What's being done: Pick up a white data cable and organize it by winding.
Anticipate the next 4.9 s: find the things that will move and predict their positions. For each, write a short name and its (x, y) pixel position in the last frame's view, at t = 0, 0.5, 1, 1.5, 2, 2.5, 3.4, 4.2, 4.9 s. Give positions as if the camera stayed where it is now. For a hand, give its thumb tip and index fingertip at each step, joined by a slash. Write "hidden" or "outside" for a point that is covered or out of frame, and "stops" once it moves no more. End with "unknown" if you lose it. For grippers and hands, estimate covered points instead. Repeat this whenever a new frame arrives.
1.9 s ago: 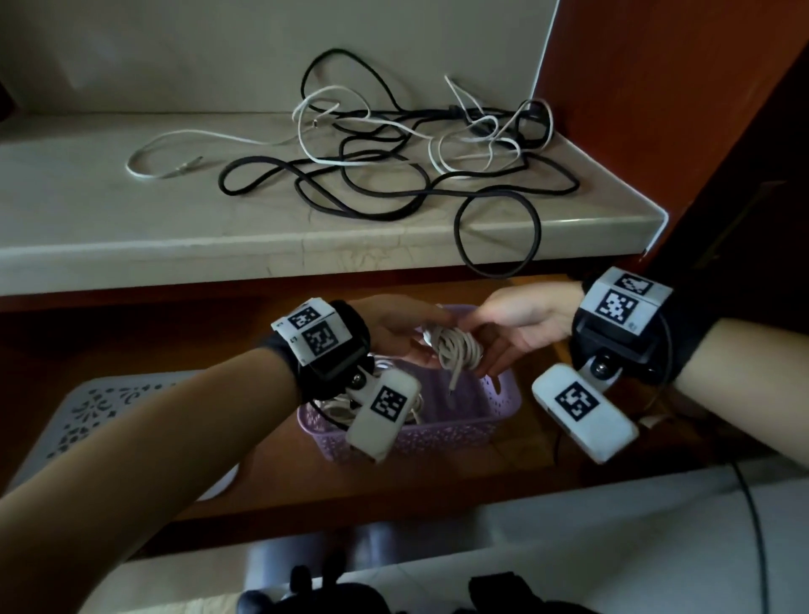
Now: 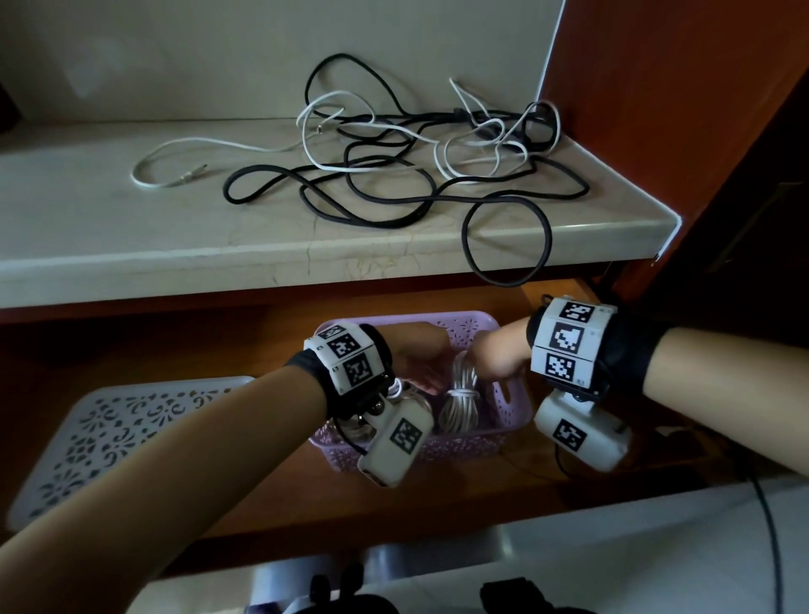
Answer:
bundled white cable: (461, 394) (475, 388) (472, 387) (474, 371) stops
long white data cable: (386, 134) (386, 134) (386, 134) (386, 134) (386, 134) (421, 132) (452, 67) outside (330, 139)
left hand: (443, 368)/(450, 368) (439, 383)/(465, 382) (439, 357)/(444, 363) (385, 265)/(397, 278) (335, 126)/(351, 139) (383, 154)/(387, 150) (389, 0)/(401, 15) outside outside

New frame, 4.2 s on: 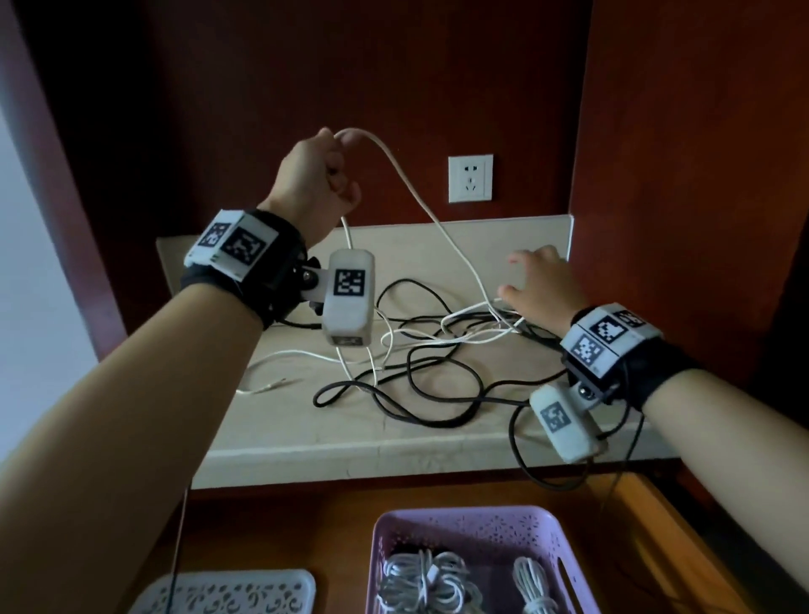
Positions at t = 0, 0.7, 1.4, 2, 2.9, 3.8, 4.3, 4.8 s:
long white data cable: (430, 222) (399, 357) (436, 347) (397, 290) (282, 223) (335, 264) (322, 222) (343, 180)
left hand: (329, 136)/(357, 143) (124, 274)/(114, 295) (400, 378)/(397, 344) (285, 300)/(272, 316) (129, 104)/(141, 133) (333, 214)/(327, 262) (143, 181)/(151, 203) (245, 238)/(246, 233)
right hand: (504, 285)/(506, 268) (560, 249)/(551, 244) (487, 270)/(486, 246) (539, 283)/(533, 261) (385, 318)/(391, 338) (342, 264)/(343, 277) (456, 262)/(467, 287) (409, 215)/(403, 234)

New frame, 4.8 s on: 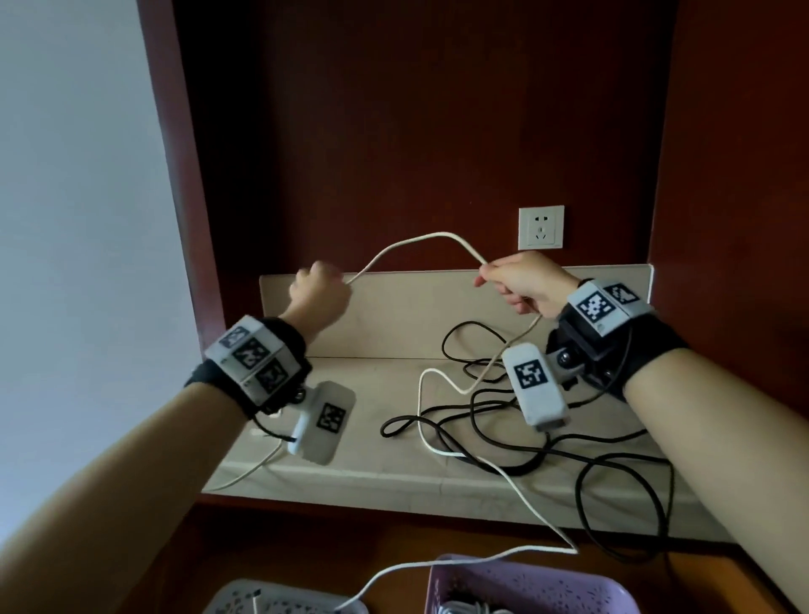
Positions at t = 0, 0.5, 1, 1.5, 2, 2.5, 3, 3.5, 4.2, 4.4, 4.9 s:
long white data cable: (423, 237) (446, 273) (456, 252) (393, 222) (377, 304) (382, 334) (379, 380) (413, 455) (364, 484) (341, 468) (397, 424)
left hand: (339, 284)/(339, 279) (422, 261)/(411, 272) (393, 244)/(399, 269) (332, 263)/(333, 264) (398, 272)/(397, 281) (354, 239)/(352, 264) (306, 277)/(330, 321) (383, 382)/(370, 410) (327, 380)/(304, 429) (301, 386)/(279, 418) (384, 426)/(404, 493)
right hand: (481, 268)/(474, 285) (473, 276)/(455, 252) (494, 259)/(478, 263) (459, 281)/(440, 298) (392, 350)/(385, 367) (391, 365)/(397, 403) (427, 407)/(448, 430) (459, 432)/(468, 450) (423, 471)/(455, 497) (428, 463)/(464, 483) (435, 385)/(448, 403)

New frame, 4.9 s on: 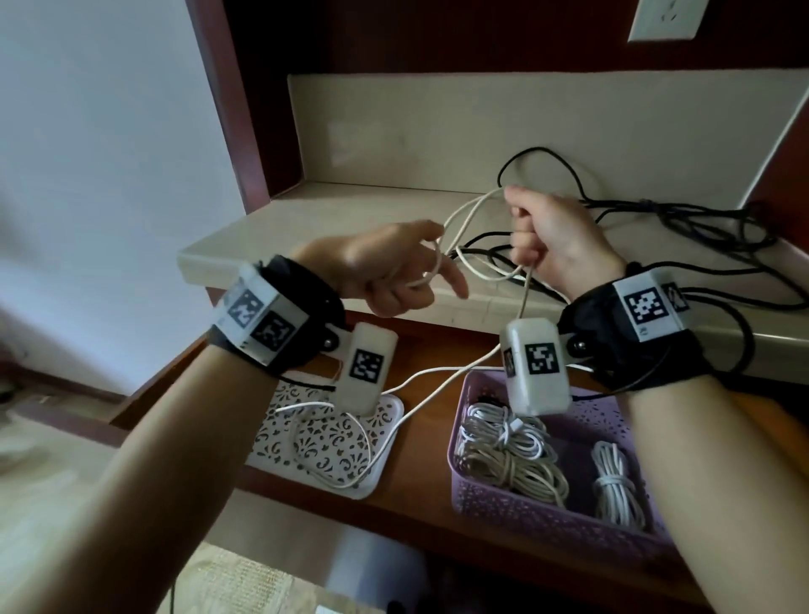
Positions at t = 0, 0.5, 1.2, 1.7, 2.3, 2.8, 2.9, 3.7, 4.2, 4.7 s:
long white data cable: (455, 228) (437, 212) (398, 261) (397, 210) (500, 237) (452, 206) (438, 190) (457, 147) (433, 81) (459, 131)
left hand: (441, 227)/(458, 297) (386, 205)/(422, 244) (366, 211)/(388, 235) (312, 108)/(339, 127) (534, 246)/(487, 263) (488, 239)/(472, 237) (478, 210)/(458, 218) (505, 111)/(505, 163) (401, 41)/(423, 67) (394, 18)/(405, 61)
right hand: (503, 190)/(520, 208) (464, 223)/(452, 217) (413, 285)/(417, 307) (447, 259)/(461, 272) (510, 228)/(518, 246) (507, 201)/(507, 200) (505, 202)/(500, 217) (518, 162)/(508, 199) (484, 199)/(500, 236) (508, 206)/(524, 258)

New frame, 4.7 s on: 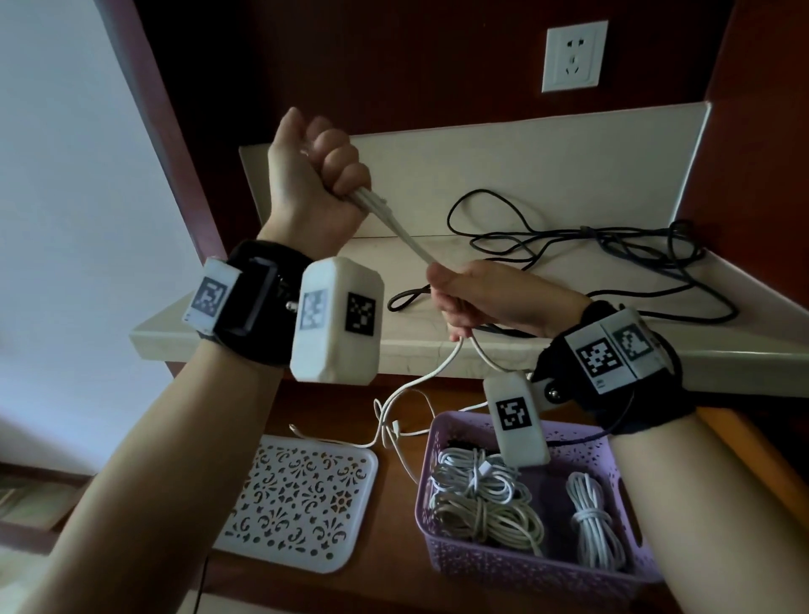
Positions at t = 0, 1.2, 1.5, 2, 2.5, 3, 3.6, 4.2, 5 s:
long white data cable: (369, 203) (454, 260) (432, 259) (397, 242) (389, 218) (384, 205) (346, 178) (368, 206) (376, 216)
left hand: (301, 110)/(309, 149) (489, 312)/(443, 299) (453, 323)/(435, 327) (447, 272)/(424, 295) (419, 255)/(431, 216) (423, 187)/(433, 223) (384, 146)/(383, 178) (319, 104)/(324, 139) (376, 141)/(343, 178)
right hand: (420, 267)/(450, 310) (477, 224)/(482, 244) (472, 231)/(454, 242) (445, 246)/(446, 251) (439, 235)/(442, 249) (429, 226)/(442, 251) (417, 241)/(425, 272) (406, 305)/(415, 335) (455, 244)/(460, 268)

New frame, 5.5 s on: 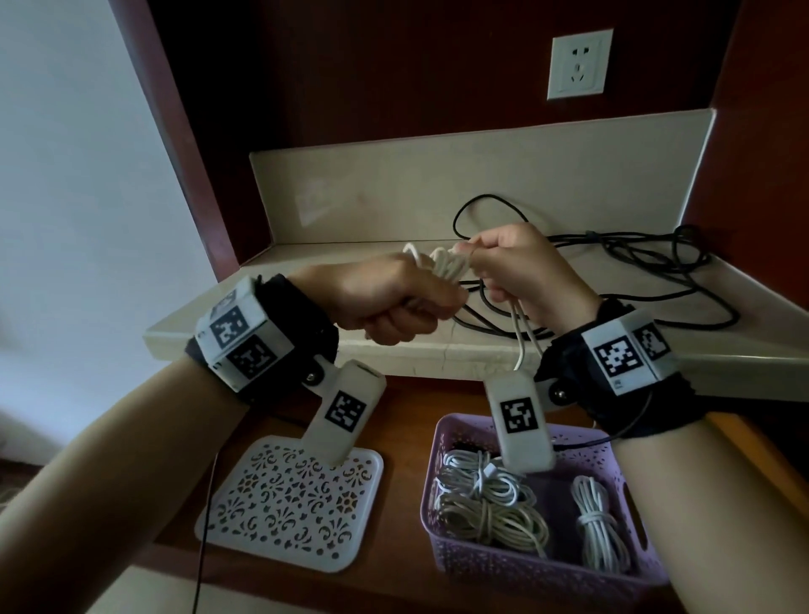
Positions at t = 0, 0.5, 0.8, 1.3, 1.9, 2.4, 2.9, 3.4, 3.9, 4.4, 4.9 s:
long white data cable: (440, 265) (397, 264) (361, 248) (362, 290) (342, 310) (334, 317) (348, 320) (328, 318) (327, 318) (332, 316) (353, 322)
long black cable: (600, 263) (600, 263) (600, 263) (600, 263) (600, 263) (600, 263) (541, 279) (539, 270) (543, 264) (525, 272) (525, 272)
left hand: (470, 312)/(421, 300) (430, 301)/(429, 301) (404, 266)/(414, 255) (385, 256)/(415, 274) (362, 275)/(367, 296) (357, 277)/(367, 298) (353, 278)/(366, 293) (341, 279)/(351, 294) (317, 278)/(328, 292) (319, 274)/(331, 289) (302, 277)/(314, 294)
right hand: (452, 245)/(453, 266) (460, 250)/(447, 254) (458, 262)/(455, 291) (438, 271)/(443, 302) (417, 334)/(414, 338) (442, 321)/(471, 357) (431, 335)/(458, 360) (470, 309)/(484, 326) (521, 289)/(536, 301) (415, 314)/(421, 311) (399, 364)/(407, 367)

